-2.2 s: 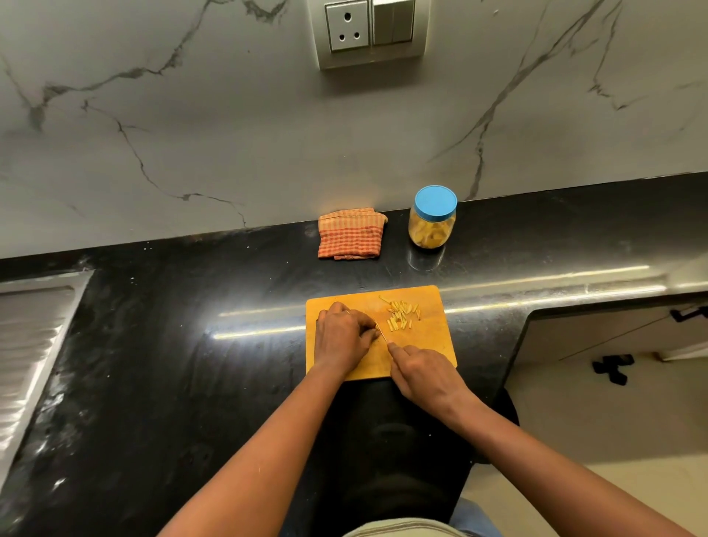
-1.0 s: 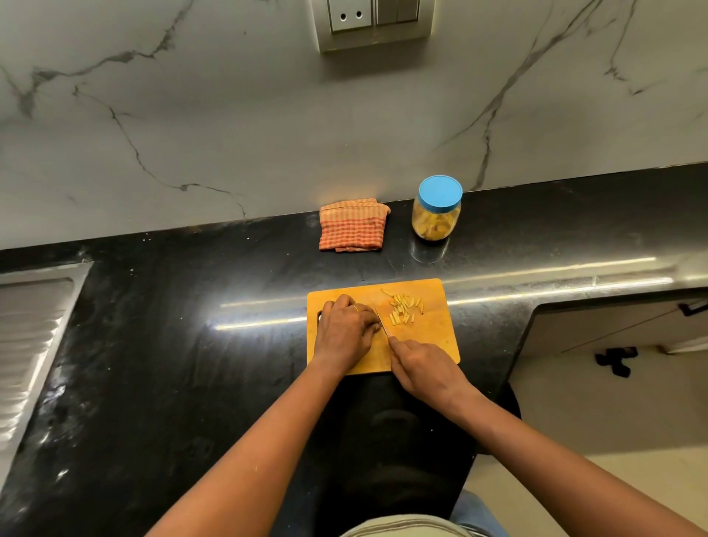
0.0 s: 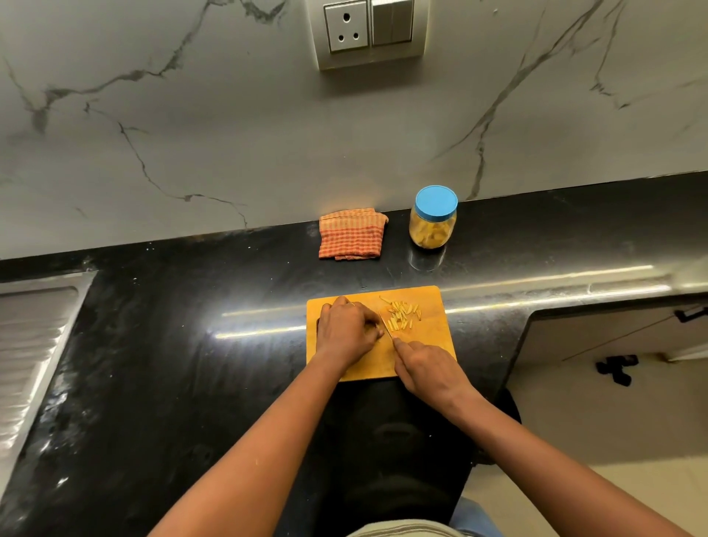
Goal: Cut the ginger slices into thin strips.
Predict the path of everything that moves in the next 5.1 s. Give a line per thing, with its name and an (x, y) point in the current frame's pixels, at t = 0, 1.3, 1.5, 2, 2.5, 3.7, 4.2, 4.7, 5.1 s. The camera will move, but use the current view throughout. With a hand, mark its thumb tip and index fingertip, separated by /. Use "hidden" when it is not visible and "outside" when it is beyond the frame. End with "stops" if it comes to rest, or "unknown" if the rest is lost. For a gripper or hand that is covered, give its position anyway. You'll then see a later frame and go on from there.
small knife with orange-red handle: (394, 340) (395, 348) (395, 347) (394, 343) (389, 354) (393, 363) (393, 362) (389, 363) (383, 353)
ginger slice: hidden hidden (347, 347) (347, 347) (355, 348) (377, 342) stops
left hand: (383, 327)/(378, 317) (376, 341)/(377, 336) (338, 354)/(340, 349) (324, 342)/(328, 343) (357, 343)/(356, 331) (381, 338)/(381, 326) stops
right hand: (393, 354)/(389, 331) (393, 358)/(391, 335) (395, 359)/(393, 339) (393, 358)/(395, 334) (390, 368)/(388, 346) (391, 380)/(392, 355) (390, 378)/(394, 352) (387, 378)/(388, 354) (380, 365)/(381, 343)

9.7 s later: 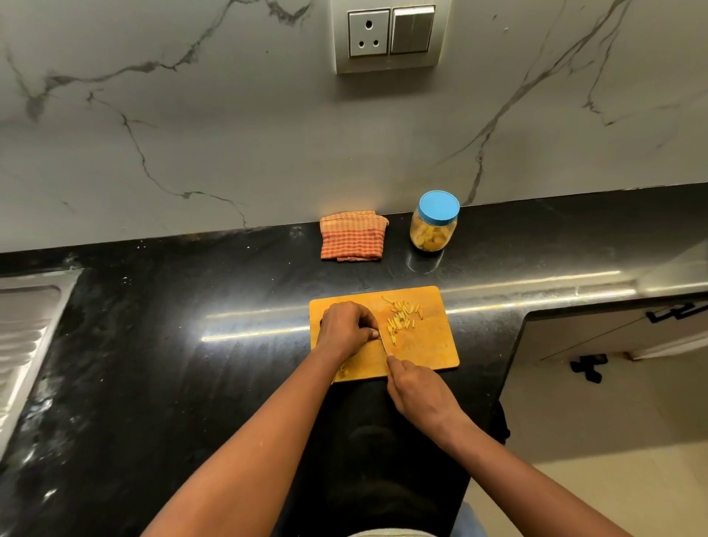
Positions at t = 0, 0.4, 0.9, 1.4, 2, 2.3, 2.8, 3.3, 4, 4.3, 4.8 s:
small knife with orange-red handle: (388, 357) (402, 354) (413, 345) (408, 343) (400, 346) (398, 345) (401, 347) (396, 345) (387, 331) (387, 332) (391, 339)
left hand: (378, 334)/(377, 328) (379, 333)/(376, 327) (382, 323)/(381, 318) (393, 324)/(390, 319) (376, 320)/(376, 315) (377, 317)/(375, 312) (378, 313)/(373, 308) (379, 320)/(377, 314) (376, 318)/(374, 312) (376, 315)/(372, 311) (377, 313)/(369, 303)
right hand: (388, 373)/(385, 347) (402, 371)/(397, 345) (414, 364)/(413, 341) (409, 365)/(408, 342) (400, 361)/(397, 336) (399, 357)/(393, 333) (400, 362)/(397, 337) (396, 360)/(392, 338) (387, 343)/(382, 328) (386, 345)/(381, 327) (390, 353)/(386, 342)

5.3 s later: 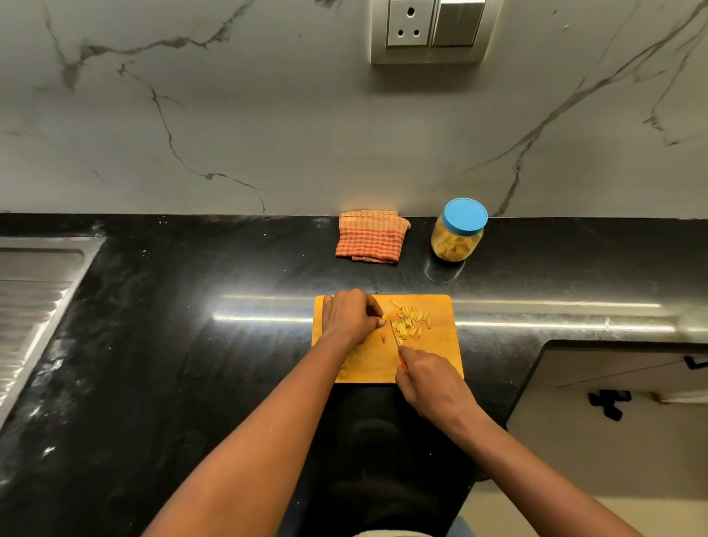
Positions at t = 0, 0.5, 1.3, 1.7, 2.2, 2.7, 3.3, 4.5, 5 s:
small knife with orange-red handle: (399, 349) (396, 344) (399, 345) (403, 346) (404, 350) (411, 368) (394, 359) (413, 354) (405, 365)
left hand: (385, 319)/(379, 313) (384, 319)/(379, 314) (386, 314)/(379, 311) (390, 313)/(387, 309) (389, 316)/(386, 310) (388, 314)/(387, 311) (365, 308)/(369, 304) (380, 333)/(375, 327) (359, 366)/(355, 357)
right hand: (396, 363)/(394, 348) (391, 353)/(389, 333) (395, 354)/(394, 331) (398, 356)/(397, 332) (400, 361)/(398, 336) (408, 381)/(405, 354) (391, 377)/(390, 349) (409, 368)/(411, 343) (403, 379)/(402, 355)

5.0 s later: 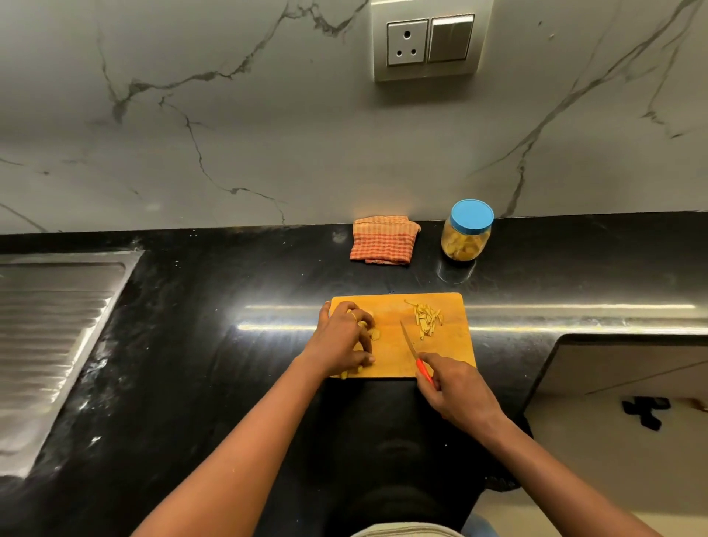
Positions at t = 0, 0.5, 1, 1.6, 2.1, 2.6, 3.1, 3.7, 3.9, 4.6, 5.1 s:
small knife with orange-red handle: (417, 358) (415, 358) (417, 352) (416, 349) (416, 353) (409, 338) (421, 346) (409, 341) (408, 337) (409, 346) (406, 343)
ginger slice: (375, 334) (374, 332) (395, 325) stops
left hand: (374, 361)/(370, 352) (380, 333)/(379, 316) (398, 320)/(397, 314) (398, 322)/(397, 313) (398, 321)/(398, 313) (395, 322)/(398, 317) stops
right hand: (415, 371)/(414, 348) (413, 370)/(413, 347) (414, 365)/(414, 342) (412, 362)/(414, 340) (413, 368)/(413, 345) (410, 350)/(406, 327) (418, 360)/(417, 335) (408, 355)/(405, 333) (407, 350)/(404, 327) (407, 360)/(404, 336) (407, 357)/(402, 334)

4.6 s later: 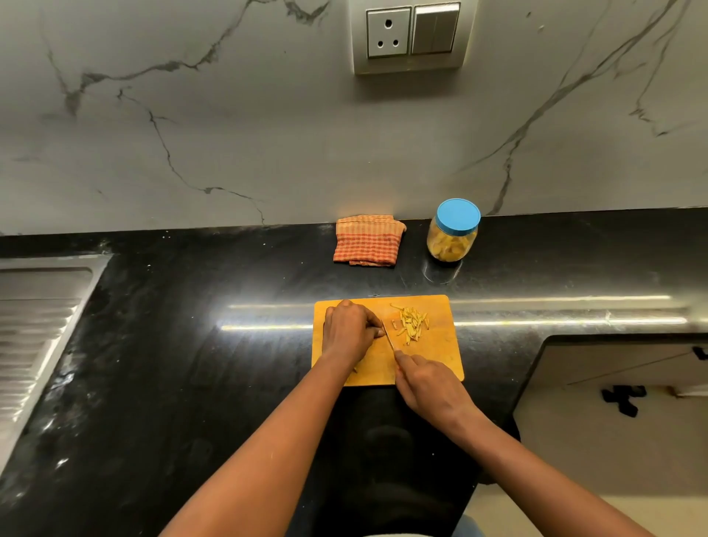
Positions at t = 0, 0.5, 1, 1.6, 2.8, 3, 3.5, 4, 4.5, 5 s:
left hand: (384, 330)/(379, 323) (382, 329)/(379, 324) (383, 327)/(377, 322) (382, 326)/(379, 323) (382, 329)/(377, 325) (381, 329)/(376, 324) (380, 329)/(375, 324) (381, 328)/(375, 324) (380, 329)/(374, 325) (367, 320)/(370, 313)

